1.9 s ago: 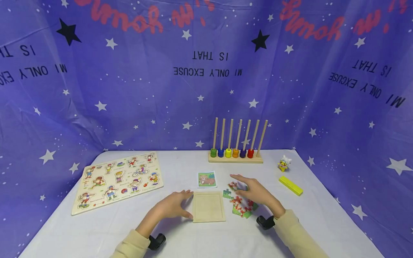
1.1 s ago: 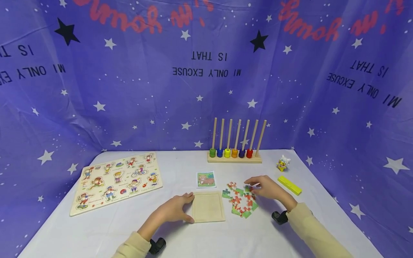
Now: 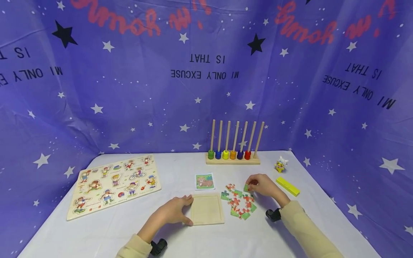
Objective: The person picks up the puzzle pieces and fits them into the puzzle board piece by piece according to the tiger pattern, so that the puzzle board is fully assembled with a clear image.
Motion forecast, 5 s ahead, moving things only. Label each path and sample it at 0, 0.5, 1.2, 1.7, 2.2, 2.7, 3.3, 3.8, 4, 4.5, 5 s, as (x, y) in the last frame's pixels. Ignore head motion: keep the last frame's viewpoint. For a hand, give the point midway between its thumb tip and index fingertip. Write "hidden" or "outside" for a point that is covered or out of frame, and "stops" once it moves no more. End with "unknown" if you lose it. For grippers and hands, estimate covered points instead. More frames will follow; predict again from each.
green and orange corner puzzle piece: (247, 188) (240, 187) (217, 197) (203, 201) (198, 200) stops
right hand: (248, 187) (239, 187) (217, 198) (202, 202) (197, 202) (197, 205) (196, 204) (196, 204) (196, 204) (201, 200) (206, 196)

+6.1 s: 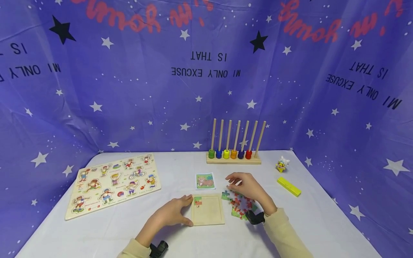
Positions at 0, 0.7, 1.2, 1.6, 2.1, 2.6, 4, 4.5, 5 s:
green and orange edge puzzle piece: (238, 194) (238, 194) (238, 194) (238, 194) (238, 194) (239, 194) (222, 195) (209, 198) (206, 200)
right hand: (226, 185) (236, 189) (241, 194) (243, 195) (243, 196) (240, 196) (223, 192) (211, 195) (206, 197)

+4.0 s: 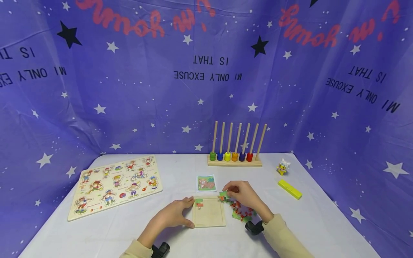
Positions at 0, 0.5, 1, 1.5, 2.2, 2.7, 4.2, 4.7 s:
green and orange edge puzzle piece: (223, 196) (210, 200) (207, 201) stops
right hand: (224, 193) (212, 197) (208, 199) (208, 201) (209, 204) (208, 204) (226, 199) (227, 198)

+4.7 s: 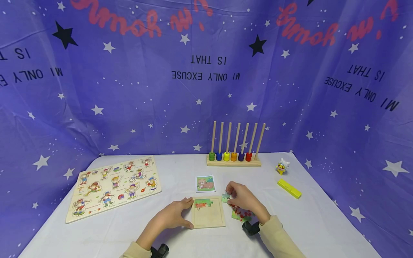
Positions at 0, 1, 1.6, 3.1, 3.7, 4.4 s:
green and blue corner puzzle piece: (226, 198) (227, 198) (226, 195) (214, 201) stops
right hand: (226, 198) (224, 196) (223, 194) (212, 200) (213, 204) (213, 204)

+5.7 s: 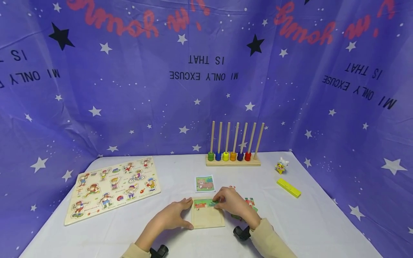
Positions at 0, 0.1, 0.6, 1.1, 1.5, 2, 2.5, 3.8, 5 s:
orange tiger face puzzle piece: (232, 188) (232, 188) (232, 188) (232, 188) (232, 188) (231, 189) (231, 190) (233, 189) (213, 194)
right hand: (213, 206) (213, 205) (220, 193) (228, 186) (229, 186) (231, 189) (230, 189) (232, 190) (211, 194)

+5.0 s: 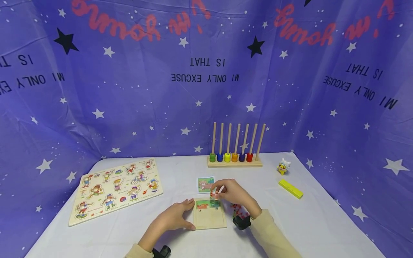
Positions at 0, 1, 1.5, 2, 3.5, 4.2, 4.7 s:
orange tiger face puzzle piece: (215, 195) (203, 210) stops
right hand: (212, 195) (199, 210) (199, 212) (198, 214) (199, 213) (211, 195) (222, 194)

